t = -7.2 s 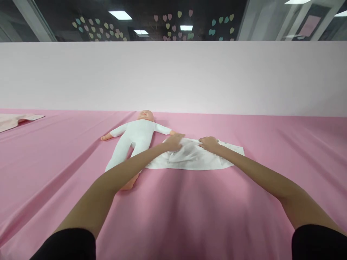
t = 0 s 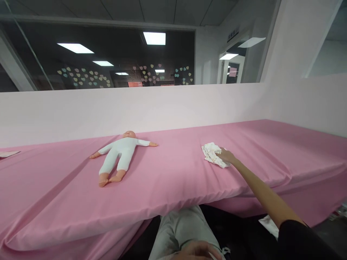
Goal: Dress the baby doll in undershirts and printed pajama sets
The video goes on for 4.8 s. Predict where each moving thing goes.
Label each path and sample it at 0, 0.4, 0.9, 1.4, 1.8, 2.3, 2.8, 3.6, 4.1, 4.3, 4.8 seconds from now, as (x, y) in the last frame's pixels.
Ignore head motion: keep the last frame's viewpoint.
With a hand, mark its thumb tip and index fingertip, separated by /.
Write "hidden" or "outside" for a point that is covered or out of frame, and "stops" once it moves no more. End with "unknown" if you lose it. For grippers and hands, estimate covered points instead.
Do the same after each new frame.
printed pajama top: (213, 152) (201, 134) (167, 141) (168, 135) (162, 144) (164, 144) (166, 142) (153, 147) (154, 149) (159, 151) (159, 141)
right hand: (216, 153)/(221, 149) (198, 124)/(197, 124) (170, 115)/(163, 111) (175, 108)/(174, 107) (154, 143)/(149, 146) (155, 130)/(154, 134) (159, 118)/(161, 120) (162, 130)/(160, 129) (157, 138)/(159, 136) (163, 137)/(165, 138) (187, 126)/(181, 127)

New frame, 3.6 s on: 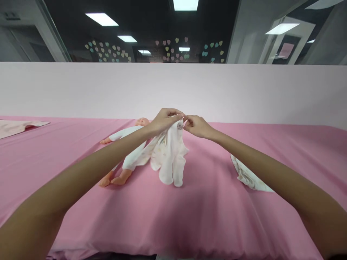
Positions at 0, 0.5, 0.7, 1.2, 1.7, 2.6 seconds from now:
printed pajama top: (169, 152) (170, 157) (178, 160) (180, 147) (181, 164) (189, 180)
left hand: (184, 116)/(185, 117) (178, 129)/(181, 123) (162, 129)/(165, 131) (152, 119)/(156, 118) (152, 125)/(150, 128) (148, 137)/(142, 133)
right hand: (185, 128)/(181, 126) (177, 141)/(179, 137) (186, 141)/(188, 142) (228, 130)/(218, 130) unknown

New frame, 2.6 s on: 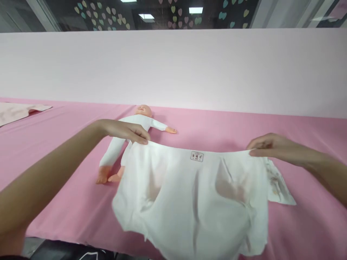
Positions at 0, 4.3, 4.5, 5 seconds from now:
baby doll with white cloth body: (133, 126) (133, 126) (194, 152) (192, 156)
printed pajama top: (192, 199) (164, 161) (163, 160) (164, 155)
left hand: (144, 137)/(136, 132) (184, 162)/(182, 151) (183, 162)/(183, 156) (179, 157)/(175, 145)
right hand: (248, 156)/(249, 156) (164, 147)/(151, 149) (167, 144)/(159, 143) (172, 126)/(177, 122)

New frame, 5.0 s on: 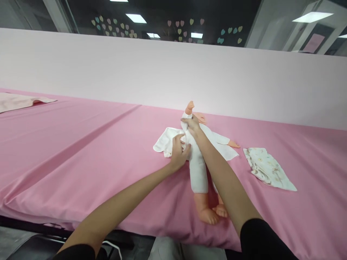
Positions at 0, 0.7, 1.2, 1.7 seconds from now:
left hand: (188, 144)/(185, 134) (172, 137)/(171, 128) (170, 121)/(174, 114) (166, 119)/(170, 111)
right hand: (181, 118)/(186, 116) (183, 119)/(187, 114) (173, 127)/(175, 122) (175, 131)/(175, 126)

